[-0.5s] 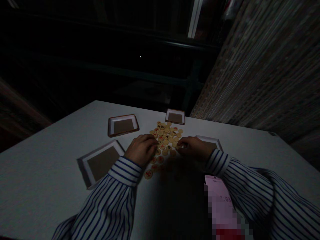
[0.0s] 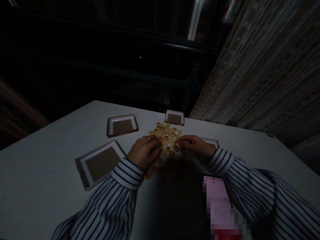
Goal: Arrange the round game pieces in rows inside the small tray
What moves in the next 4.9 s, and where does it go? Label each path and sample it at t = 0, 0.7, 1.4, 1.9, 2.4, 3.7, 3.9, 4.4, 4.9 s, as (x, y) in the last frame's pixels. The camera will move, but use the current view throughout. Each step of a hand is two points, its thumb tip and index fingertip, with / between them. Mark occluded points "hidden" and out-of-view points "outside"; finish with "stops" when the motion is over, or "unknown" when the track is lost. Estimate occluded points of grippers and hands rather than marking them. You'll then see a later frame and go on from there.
round wooden game piece with red character: (177, 145) (170, 147) (177, 149) hidden hidden hidden hidden hidden hidden
left hand: (161, 148)/(162, 143) (169, 152)/(169, 146) (165, 155)/(165, 154) (167, 154)/(164, 156) (165, 152)/(165, 152) (159, 138)/(157, 139) (149, 135)/(149, 135) (143, 138)/(144, 137) (142, 138)/(143, 138)

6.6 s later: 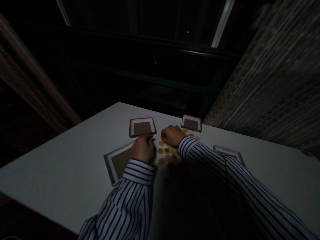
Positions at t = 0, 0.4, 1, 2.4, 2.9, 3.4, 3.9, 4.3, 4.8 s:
left hand: (150, 139)/(153, 137) (152, 139)/(154, 136) (155, 140)/(157, 137) (174, 144)/(171, 140) (160, 140)/(160, 138) (162, 145)/(163, 144) (162, 144)/(164, 144) (165, 143)/(166, 143) (166, 144)/(167, 143)
right hand: (163, 137)/(162, 138) (172, 132)/(170, 131) (170, 148)/(170, 145) (175, 148)/(174, 143) (171, 146)/(171, 145) (170, 149)/(170, 148) (177, 144)/(177, 144) (190, 144)/(188, 141) (184, 146)/(183, 143)

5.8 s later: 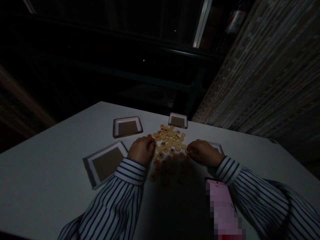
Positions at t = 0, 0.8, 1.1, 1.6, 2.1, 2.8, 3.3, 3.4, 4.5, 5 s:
round wooden game piece with black character: hidden hidden (174, 144) (173, 142) (170, 144) (168, 144) (167, 143) (167, 143) (170, 143) (192, 141)
left hand: (153, 143)/(154, 142) (154, 143)/(155, 144) (154, 143)/(155, 143) (155, 144)/(157, 143) (166, 148)/(166, 142) (167, 148)/(168, 141) (171, 148)/(167, 141) (171, 148)/(167, 142) (176, 146)/(170, 141) (205, 145)/(197, 139)
right hand: (190, 153)/(188, 152) (175, 146)/(176, 142) (173, 147)/(174, 144) (174, 144)/(174, 142) (171, 141)/(170, 141) (170, 142)/(169, 142) (184, 135)/(182, 136) (190, 134)/(186, 134) (212, 143)/(204, 140) (217, 142)/(208, 138)

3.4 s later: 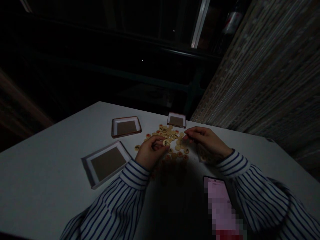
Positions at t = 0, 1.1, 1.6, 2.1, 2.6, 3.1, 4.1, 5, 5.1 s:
round wooden game piece with black character: (166, 143) (168, 142) (191, 140) (200, 150) (204, 149) (203, 145) (201, 145) stops
left hand: (170, 147)/(165, 141) (175, 146)/(168, 140) (203, 143)/(195, 138) (203, 148)/(198, 146) (204, 149)/(202, 145) (207, 150)/(198, 145) (200, 146)/(195, 141) (199, 145)/(195, 141) (198, 145)/(194, 141)
right hand: (188, 133)/(184, 133) (210, 142)/(202, 139) (215, 141)/(206, 137) (212, 143)/(204, 139) (208, 146)/(202, 146) (208, 143)/(201, 140) (207, 148)/(202, 143) (206, 148)/(200, 144) (205, 148)/(199, 143)

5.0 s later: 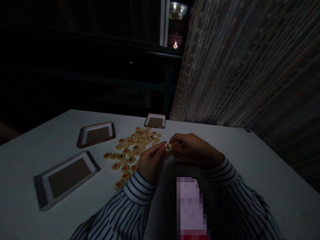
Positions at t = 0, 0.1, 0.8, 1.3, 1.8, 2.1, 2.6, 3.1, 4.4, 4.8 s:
round wooden game piece with black character: (168, 147) (167, 147) (175, 145) (185, 149) (184, 150) stops
left hand: (166, 147)/(166, 143) (165, 147)/(165, 143) (169, 148)/(168, 147) (173, 160)/(176, 158) (174, 163)/(177, 161) (173, 163)/(177, 160) (173, 164)/(177, 160) (173, 165)/(177, 161) (173, 165)/(177, 161) (175, 162)/(177, 161)
right hand: (173, 149)/(169, 145) (171, 149)/(167, 144) (177, 148)/(173, 143) (189, 150)/(186, 151) (188, 153)/(186, 153) (189, 152)/(185, 153) (189, 152)/(185, 154) (189, 152)/(185, 155) (188, 153)/(184, 155) (190, 149)/(185, 149)

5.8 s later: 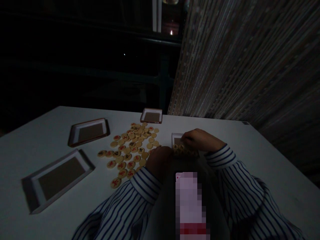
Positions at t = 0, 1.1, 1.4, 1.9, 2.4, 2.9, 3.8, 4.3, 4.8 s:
left hand: (171, 153)/(172, 155) (124, 137)/(125, 137) (124, 141)/(127, 139) (126, 144)/(130, 142) (114, 140)/(118, 138) (101, 139)/(105, 136) (126, 146)/(128, 140) (130, 148)/(132, 142) (117, 142)/(118, 137)
right hand: (185, 141)/(182, 141) (182, 135)/(178, 134) (176, 138)/(172, 137) (164, 137)/(160, 136) (152, 146)/(151, 148) (151, 147)/(151, 150) (137, 144)/(134, 143) (131, 142)/(133, 141) (142, 139)/(141, 139)

